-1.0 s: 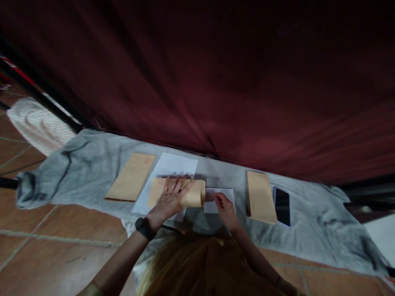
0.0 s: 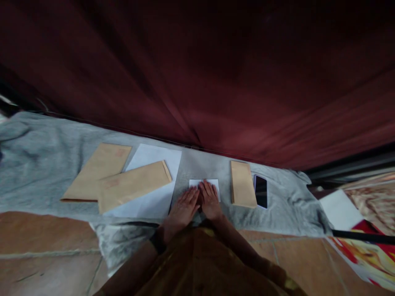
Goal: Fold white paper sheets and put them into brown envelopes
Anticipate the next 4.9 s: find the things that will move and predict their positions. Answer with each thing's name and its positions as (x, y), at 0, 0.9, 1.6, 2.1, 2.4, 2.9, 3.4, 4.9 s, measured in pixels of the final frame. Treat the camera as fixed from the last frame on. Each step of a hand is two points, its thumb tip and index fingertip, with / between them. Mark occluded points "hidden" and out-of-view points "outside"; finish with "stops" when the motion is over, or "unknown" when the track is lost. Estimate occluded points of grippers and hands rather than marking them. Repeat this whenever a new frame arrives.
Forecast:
left hand: (197, 205)/(199, 192) (197, 208)/(197, 195) (202, 201)/(203, 186) (204, 201)/(203, 186) (203, 201)/(203, 186) (201, 201)/(202, 187) (199, 220)/(202, 204) (196, 222)/(197, 203)
right hand: (201, 195)/(199, 184) (205, 194)/(205, 182) (207, 197)/(211, 184) (207, 196)/(208, 183) (204, 196)/(204, 185) (209, 198)/(214, 186) (210, 197)/(215, 185) (204, 197)/(203, 185)

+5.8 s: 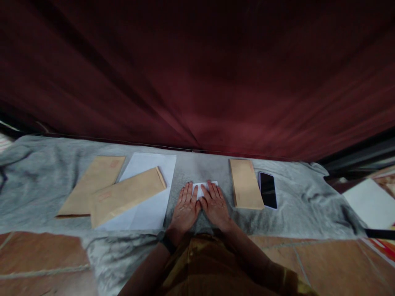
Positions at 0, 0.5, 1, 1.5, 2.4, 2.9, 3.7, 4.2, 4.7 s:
folded white paper: (203, 194) (203, 194) (203, 194) (203, 194) (203, 194) (203, 194) (202, 195) (199, 183) (200, 194)
left hand: (196, 202)/(197, 186) (201, 203)/(197, 187) (202, 204)/(197, 188) (202, 204)/(197, 187) (202, 204)/(197, 188) (203, 211)/(207, 199) (201, 210)/(208, 199) (195, 194)/(197, 194) (192, 198)/(187, 197)
right hand: (203, 199)/(202, 187) (207, 198)/(212, 184) (207, 203)/(206, 190) (214, 204)/(216, 190) (208, 218)/(204, 203) (213, 220)/(212, 204) (217, 199)/(219, 186) (223, 196)/(218, 187) (216, 198)/(212, 199)

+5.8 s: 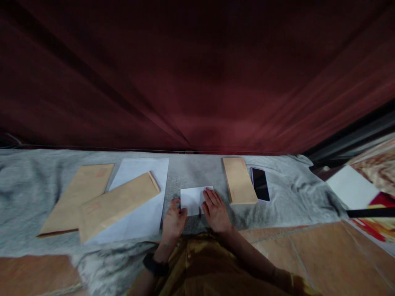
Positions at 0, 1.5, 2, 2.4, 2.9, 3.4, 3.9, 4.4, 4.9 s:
brown envelope: (118, 205) (118, 205) (118, 205) (118, 205) (118, 205) (119, 203) (117, 205) (144, 209) (170, 210)
left hand: (184, 209)/(182, 201) (197, 208)/(195, 192) (198, 208)/(194, 192) (196, 209)/(190, 194) (196, 222)/(199, 206) (142, 206)/(128, 184) (140, 210)/(129, 184) (167, 216)/(161, 185) (188, 221)/(192, 192)
right hand: (205, 204)/(203, 192) (205, 204)/(206, 190) (206, 206)/(207, 192) (211, 206)/(212, 192) stops

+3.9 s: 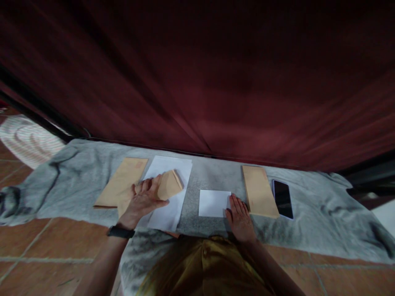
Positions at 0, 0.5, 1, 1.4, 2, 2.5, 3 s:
brown envelope: (150, 192) (173, 200) (193, 205) (195, 205) (192, 207) stops
left hand: (165, 201)/(159, 177) (188, 210)/(187, 181) (206, 220)/(213, 193) (205, 217)/(215, 194) (204, 219)/(203, 190) (205, 221)/(203, 191) (206, 220)/(206, 192)
right hand: (227, 211)/(230, 197) (227, 211)/(230, 197) (228, 212)/(230, 197) (229, 208)/(229, 194) (229, 207)/(223, 198) (222, 203)/(215, 201) (228, 201)/(223, 195)

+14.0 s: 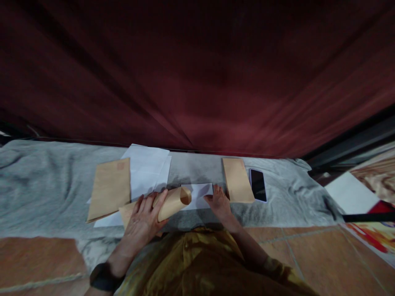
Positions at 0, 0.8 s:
folded white paper: (197, 197) (209, 186)
right hand: (207, 197)/(213, 187) (222, 188)/(219, 188)

